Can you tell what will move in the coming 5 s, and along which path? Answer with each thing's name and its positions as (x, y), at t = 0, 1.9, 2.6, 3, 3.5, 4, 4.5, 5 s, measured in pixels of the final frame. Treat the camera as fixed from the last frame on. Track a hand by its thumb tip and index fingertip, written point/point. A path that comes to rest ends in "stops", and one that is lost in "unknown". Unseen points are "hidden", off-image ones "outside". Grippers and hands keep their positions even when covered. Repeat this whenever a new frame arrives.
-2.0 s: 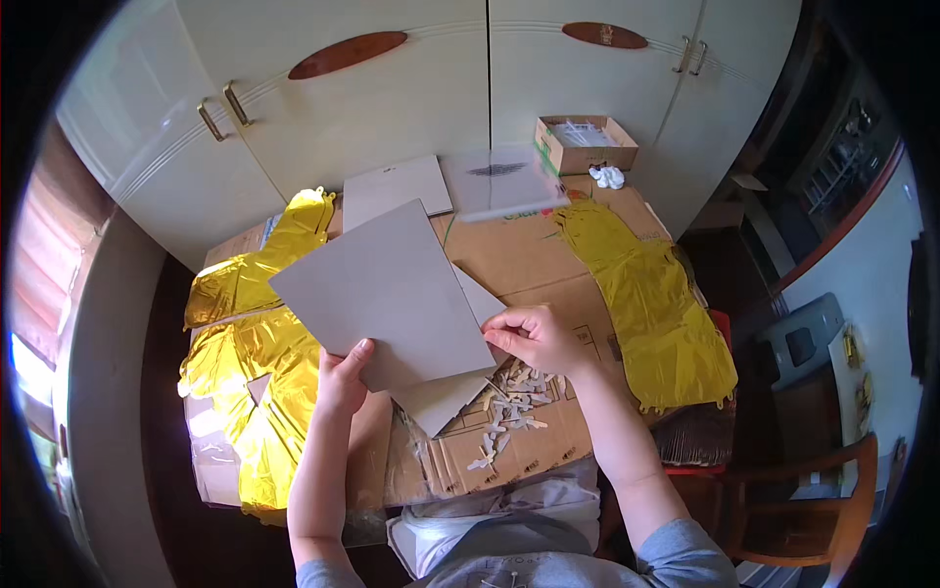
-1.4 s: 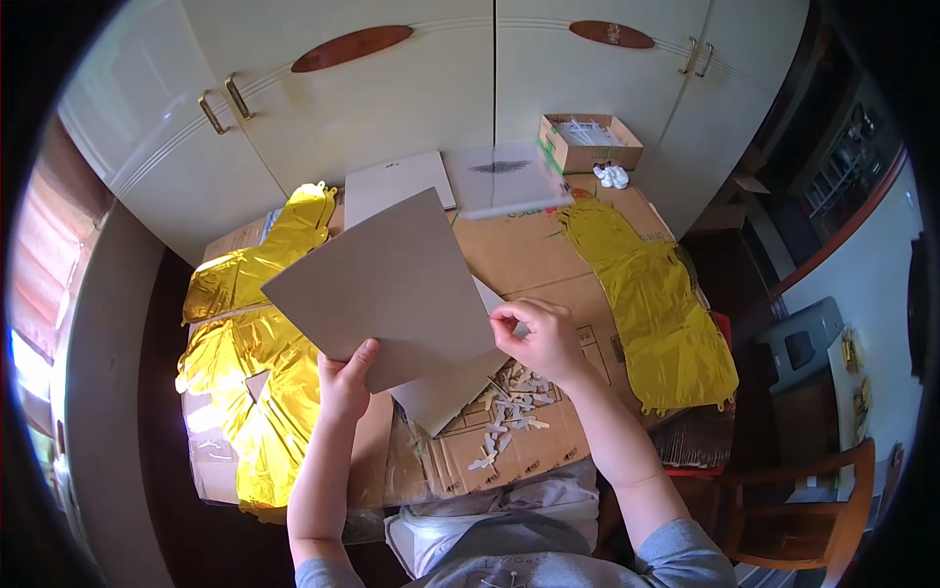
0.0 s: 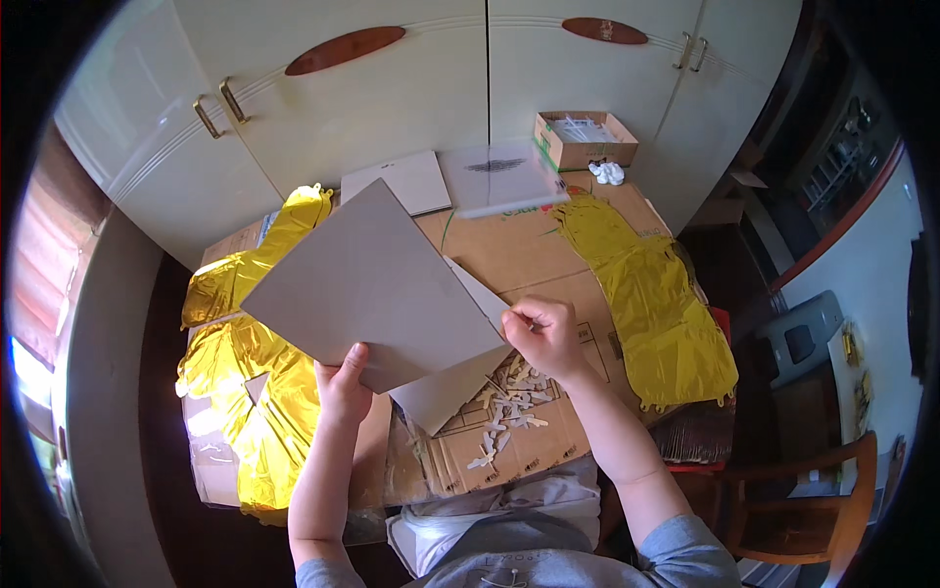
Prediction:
grey cardboard sheet: (374, 288) (394, 307) (409, 323) (418, 325) (412, 315) (422, 323) (419, 312) (426, 314)
left hand: (358, 348)/(350, 323) (372, 343)/(370, 329) (394, 356)/(393, 345) (402, 365)/(401, 350) (399, 361)/(397, 348) (404, 367)/(403, 344) (406, 362)/(404, 347) (411, 362)/(410, 354)
right hand: (508, 322)/(507, 326) (502, 327)/(506, 331) (491, 323)/(493, 309) (503, 317)/(508, 313) (499, 327)/(500, 321) (515, 335)/(499, 340) (502, 321)/(507, 318) (502, 313)/(513, 309)

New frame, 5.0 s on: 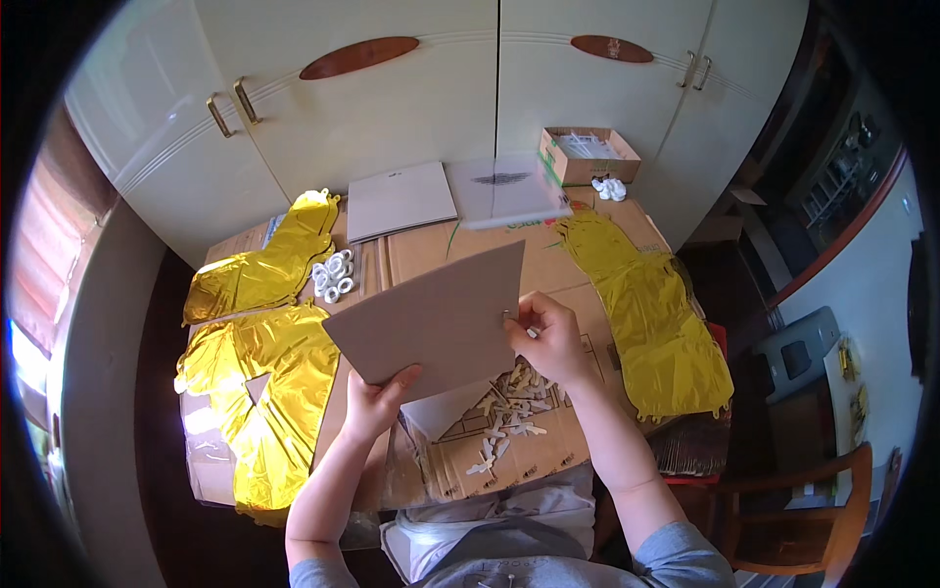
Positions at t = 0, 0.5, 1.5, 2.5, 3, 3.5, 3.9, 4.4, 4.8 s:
grey cardboard sheet: (430, 320) (434, 324) (418, 313) (433, 329) (445, 333) (432, 328) stops
left hand: (414, 367)/(414, 359) (414, 370)/(415, 362) (402, 364)/(395, 345) (408, 372)/(409, 359) stops
right hand: (504, 322)/(515, 319) (503, 319)/(516, 306) (517, 315)/(514, 296) (504, 321)/(513, 318) (506, 320)/(513, 312) (500, 330)/(502, 315) (503, 322)/(501, 312) (502, 320)/(514, 306) (507, 320)/(512, 316)

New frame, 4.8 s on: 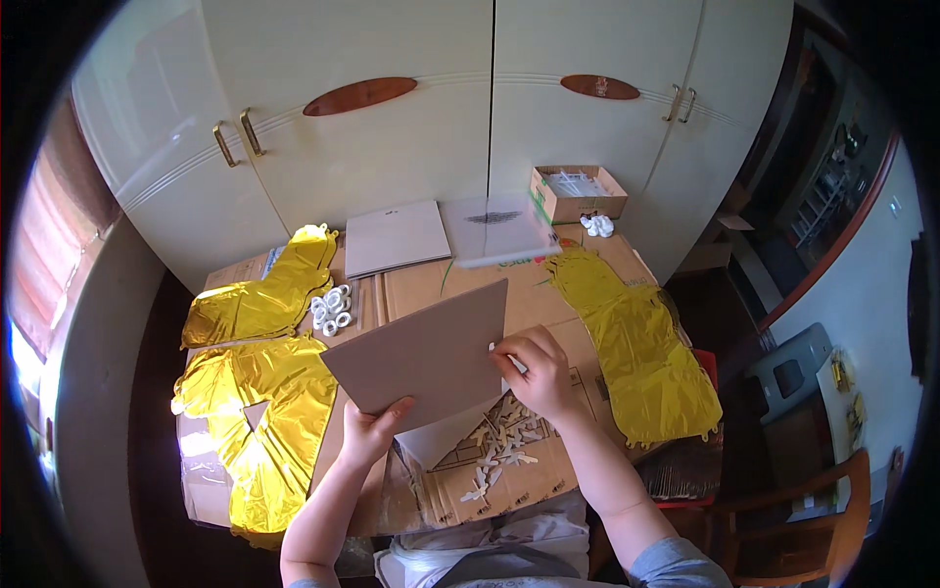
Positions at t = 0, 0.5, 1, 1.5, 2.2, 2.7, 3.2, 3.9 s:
grey cardboard sheet: (423, 357) (416, 353) (432, 362) (417, 348) (408, 344) (419, 348) (414, 340) (367, 255)
left hand: (408, 400)/(409, 389) (406, 398)/(406, 386) (409, 410)/(409, 397) (403, 396)/(397, 382) (396, 388)/(392, 374) (411, 402)/(404, 381) (402, 386)/(400, 374) (343, 283)/(345, 286)
right hand: (500, 354)/(504, 351) (513, 345)/(509, 345) (509, 361)/(516, 359) (490, 372)/(501, 354) (510, 365)/(513, 367) (491, 352)/(499, 341) (500, 340)/(498, 329) (541, 305)/(528, 301)

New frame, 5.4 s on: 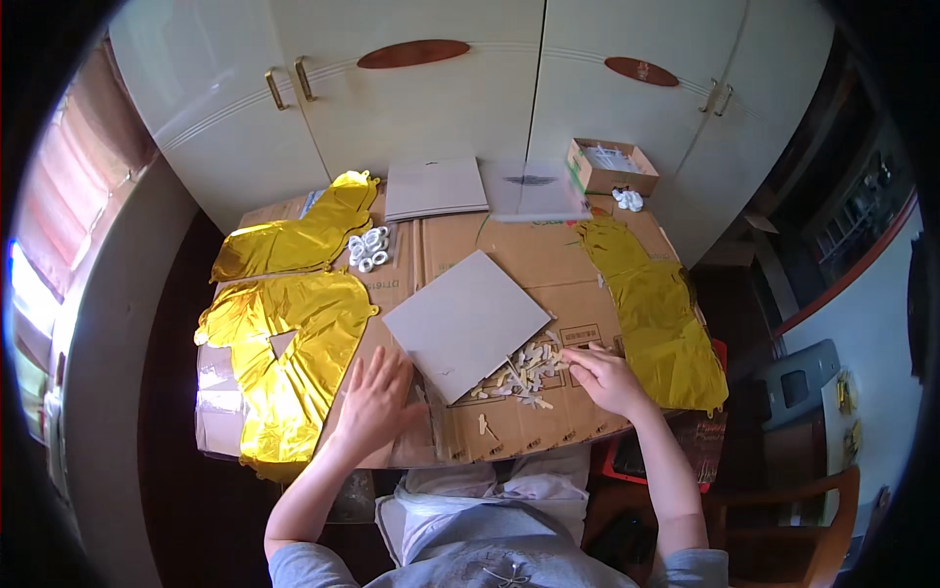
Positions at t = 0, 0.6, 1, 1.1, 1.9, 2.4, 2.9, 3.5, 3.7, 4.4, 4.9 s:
bunch of grey cardboard sheets: (466, 323) (466, 323) (466, 323) (466, 323) (480, 320) (476, 319) (477, 324) (503, 342) (500, 340) (453, 314) (459, 317)
pile of paper scraps: (526, 372) (545, 362) (551, 356) (551, 356) (552, 347) (567, 359) stops
left hand: (424, 407)/(402, 358) (512, 454)/(478, 405) (415, 440)/(370, 401) (445, 460)/(407, 413) (445, 331)/(419, 285) (446, 305)/(422, 301) (431, 293)/(426, 284) (464, 327)/(447, 300) (469, 327)/(457, 299) (409, 289)/(417, 280) (420, 294)/(421, 287)
right hand: (575, 370)/(571, 346) (473, 391)/(459, 361) (535, 424)/(525, 391) (537, 424)/(529, 392) (542, 368)/(548, 335) (523, 356)/(537, 330) (517, 349)/(518, 327) (549, 368)/(564, 332) (541, 359)/(556, 325) (537, 345)/(538, 323) (538, 337)/(531, 323)

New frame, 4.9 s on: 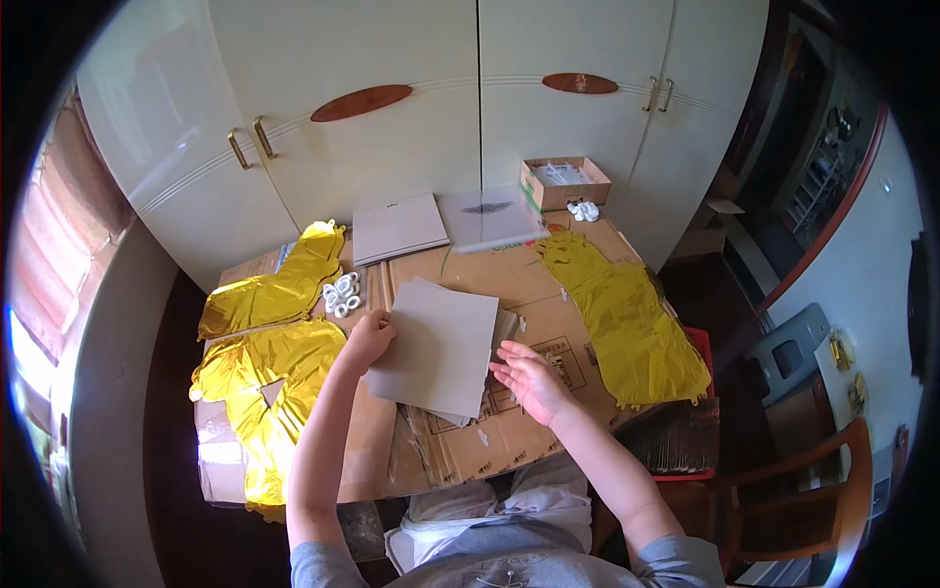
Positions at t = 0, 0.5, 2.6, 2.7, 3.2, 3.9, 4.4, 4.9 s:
bunch of grey cardboard sheets: (435, 348) (438, 351) (344, 282) (350, 287) (360, 286) (363, 280) (398, 294) (432, 306)
pile of paper scraps: (551, 370) (551, 370) (551, 370) (551, 370) (551, 370) (551, 370) (547, 367) (533, 397)
left hand: (396, 331)/(396, 325) (402, 336)/(399, 323) (334, 325)/(333, 316) (337, 329)/(337, 320) (340, 329)/(342, 321) (346, 324)/(348, 315) (363, 325)/(366, 313) (383, 334)/(387, 323)
right hand: (510, 357)/(503, 344) (510, 353)/(507, 341) (499, 281)/(472, 276) (528, 295)/(502, 290) (558, 316)/(555, 296) (442, 353)/(430, 333) (505, 425)/(491, 410) (497, 377)/(491, 353)

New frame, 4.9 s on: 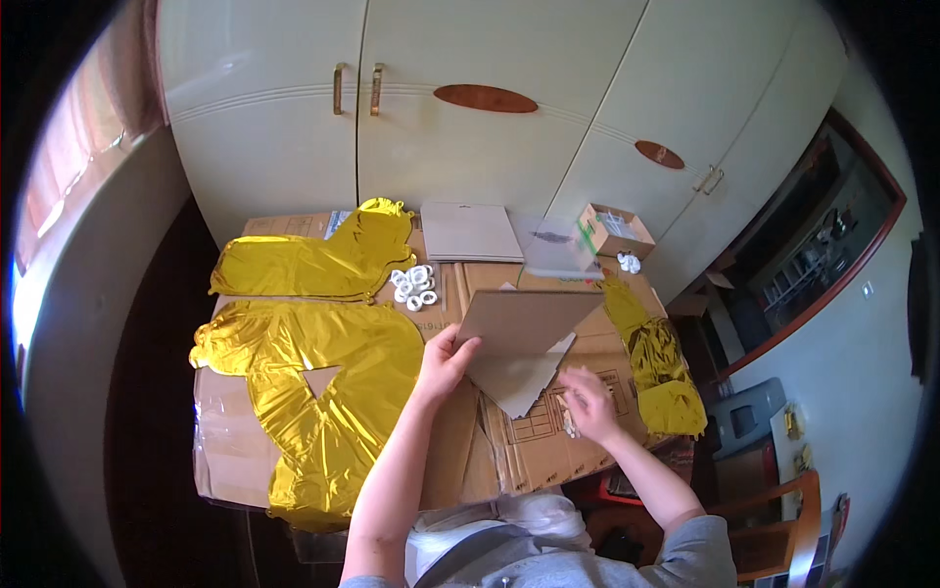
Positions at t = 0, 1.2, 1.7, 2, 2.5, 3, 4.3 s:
bunch of grey cardboard sheets: (524, 322) (498, 311) (514, 330) (513, 325) (516, 337) (526, 322) (530, 341)
pile of paper scraps: (571, 416) (597, 398) stops
left hand: (473, 339)/(476, 329) (476, 344)/(463, 324) (491, 357)/(479, 335) (485, 355)/(474, 334) (489, 361)/(480, 340) (505, 360)/(503, 349) (503, 368)/(491, 341)
right hand: (563, 395)/(562, 374) (558, 337)/(544, 331) (574, 347)/(569, 350) (579, 340)/(575, 342) (577, 344)/(573, 345) (577, 323)/(577, 321) (586, 336)/(575, 337)

